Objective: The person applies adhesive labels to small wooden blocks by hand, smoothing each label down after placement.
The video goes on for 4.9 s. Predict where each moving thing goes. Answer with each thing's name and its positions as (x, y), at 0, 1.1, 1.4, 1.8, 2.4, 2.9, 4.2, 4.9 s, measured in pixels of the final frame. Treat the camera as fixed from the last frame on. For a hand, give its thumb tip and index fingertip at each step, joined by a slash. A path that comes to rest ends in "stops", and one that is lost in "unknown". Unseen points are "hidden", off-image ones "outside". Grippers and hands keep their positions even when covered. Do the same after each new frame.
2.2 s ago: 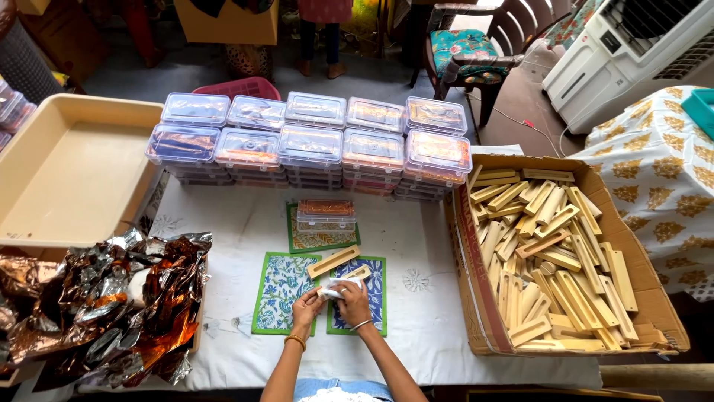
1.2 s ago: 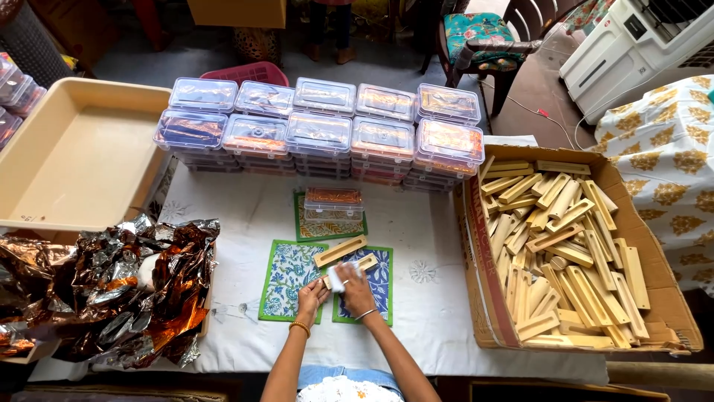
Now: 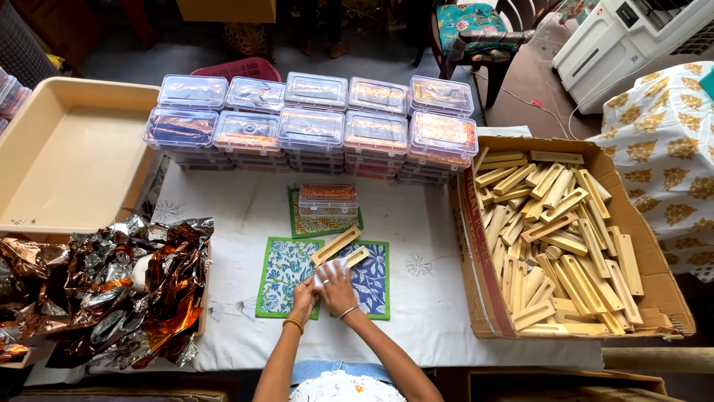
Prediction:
slotted wooden block: (344, 264) (343, 264) (345, 265) (340, 268) (342, 272) (344, 273) (359, 278) (359, 281)
white cloth: (330, 271) (362, 250) (339, 266) (356, 255) (355, 264) (365, 259) stops
left hand: (316, 272)/(324, 268) (317, 275)/(324, 270) (317, 275)/(323, 270) (320, 277)/(325, 273) (331, 285)/(326, 275) (333, 287)/(330, 275) (353, 279)/(350, 301) (351, 286)/(355, 300)
right hand: (320, 284)/(320, 263) (346, 259)/(348, 242) (327, 277)/(332, 257) (341, 266)/(341, 249) (343, 271)/(339, 262) (362, 271)/(359, 250) (378, 251)/(366, 250) (380, 250)/(370, 251)

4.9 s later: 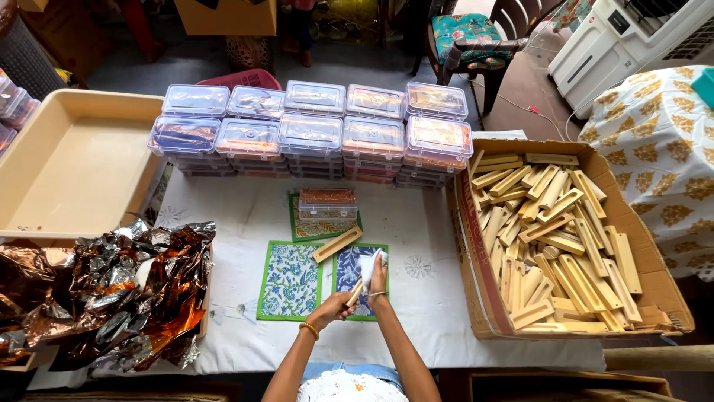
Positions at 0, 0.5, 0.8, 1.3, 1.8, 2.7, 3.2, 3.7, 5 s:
slotted wooden block: (360, 286) (355, 285) (358, 263) (368, 280) (368, 273) (363, 279) (366, 274) (363, 271) (334, 278)
white cloth: (368, 266) (368, 266) (350, 275) (366, 283) (361, 281) (360, 282) (362, 286) (357, 283) (345, 286)
left hand: (353, 290)/(357, 304) (348, 289)/(350, 306) (347, 283)/(348, 294) (357, 288)/(356, 306) (355, 287)/(351, 306) (351, 287)/(351, 306) (353, 290)/(350, 311) (351, 282)/(351, 298) (340, 274)/(334, 263)
right hand: (381, 254)/(371, 256) (378, 256)/(370, 256) (357, 263)/(352, 264) (373, 257)/(367, 261) (361, 261)/(361, 264) (363, 252)/(366, 260) (364, 254)/(364, 262) (357, 257)/(360, 263) (343, 293)/(347, 278)

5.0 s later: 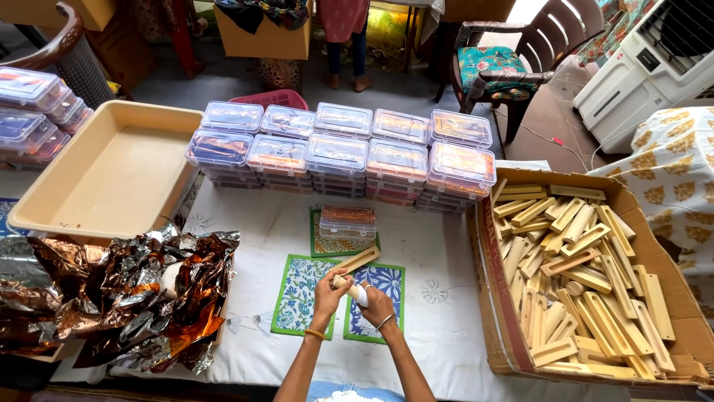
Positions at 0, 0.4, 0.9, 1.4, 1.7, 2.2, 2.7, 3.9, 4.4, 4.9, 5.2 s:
slotted wooden block: (347, 286) (353, 289) (352, 294) (355, 302) (370, 300) (365, 302) (356, 305) (353, 298) (351, 293) stops
left hand: (353, 281)/(348, 271) (356, 283)/(352, 271) (358, 292)/(357, 279) (352, 292)/(347, 291) (353, 290)/(349, 293) (350, 294)/(346, 293) (355, 299)/(351, 294) (345, 293)/(342, 286) (342, 284)/(335, 279) (341, 282)/(336, 275) (354, 291)/(350, 282)
right hand: (355, 301)/(360, 286) (357, 301)/(363, 285) (350, 307)/(354, 291) (355, 319)/(356, 306) (355, 302)/(355, 289) (352, 304)/(352, 294) (352, 323)/(355, 311) (347, 314)/(352, 303) (349, 306)/(352, 290) (349, 304)/(352, 288) (344, 301)/(349, 291)

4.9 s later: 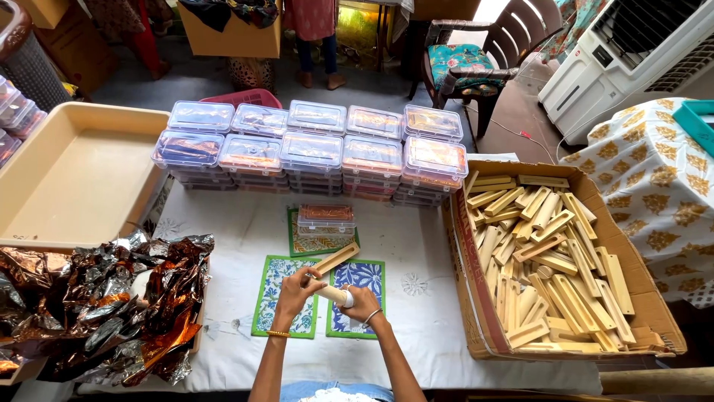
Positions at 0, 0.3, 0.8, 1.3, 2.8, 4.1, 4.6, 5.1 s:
slotted wooden block: (335, 295) (336, 294) (334, 294) (327, 289) (314, 285) (344, 283) (346, 291) (349, 289)
white cloth: (347, 298) (338, 297) (339, 298) (341, 299) (343, 299) (338, 291) (359, 290) (336, 297)
left hand: (327, 285)/(322, 278) (341, 293)/(336, 284) (336, 286)/(333, 282) (322, 279)/(320, 273) (322, 276)/(314, 266) (316, 287)/(330, 285) stops
right hand: (335, 306)/(338, 290) (331, 304)/(335, 293) (331, 303)/(333, 285) (325, 306)/(334, 297) (331, 302)/(337, 295) (342, 304)/(335, 290) (368, 292)/(357, 284) (349, 302)/(339, 292)

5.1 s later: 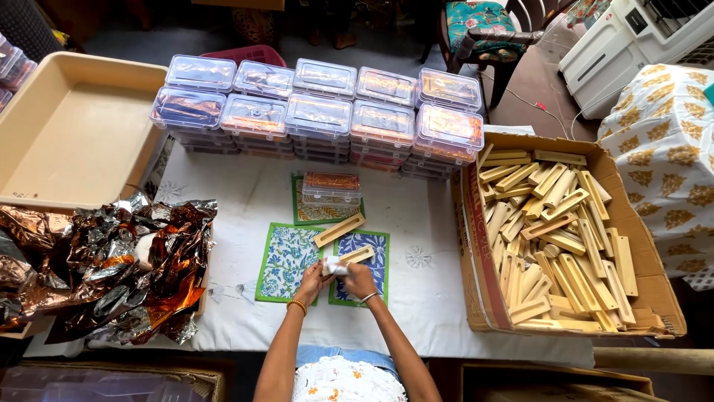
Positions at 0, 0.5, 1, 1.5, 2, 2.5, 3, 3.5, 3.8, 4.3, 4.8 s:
white cloth: (336, 267) (358, 252) (369, 246) (332, 266) (354, 247) (341, 251) (356, 244) (331, 260) (360, 244) (365, 239) (359, 238)
left hand: (321, 258)/(332, 257) (321, 260)/(333, 258) (316, 261)/(331, 260) (309, 257)/(327, 262) (313, 257)/(332, 259) (315, 258)/(329, 260) (324, 266)/(333, 260) (304, 259)/(322, 259) (330, 271)/(332, 261) stops
right hand: (349, 272)/(340, 262) (351, 269)/(347, 246) (358, 261)/(358, 241) (323, 287)/(318, 263) (340, 264)/(343, 243) (328, 275)/(325, 254) (339, 254)/(351, 239) (320, 280)/(317, 260) (343, 252)/(347, 234) (363, 233)/(364, 236) (361, 236)/(361, 233)

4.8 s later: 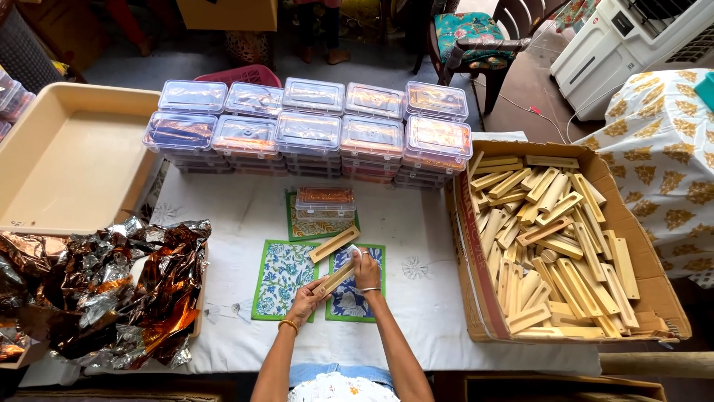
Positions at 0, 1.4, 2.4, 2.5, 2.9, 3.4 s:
slotted wooden block: (337, 277) (407, 249) stops
slotted wooden block: (334, 243) (333, 260) (345, 270) stops
white cloth: (356, 252) (420, 253) (342, 265) (358, 259) (331, 273) (364, 257)
left hand: (326, 288)/(329, 276) (323, 277)/(316, 266) (314, 275)/(323, 275) (318, 276)/(325, 275) (309, 271)/(324, 275) (311, 273)/(325, 276)
right hand: (357, 250)/(357, 248) (422, 251)/(437, 247) (335, 280)/(333, 264) (351, 269)/(350, 255) (320, 285)/(319, 267) (366, 262)/(366, 250)

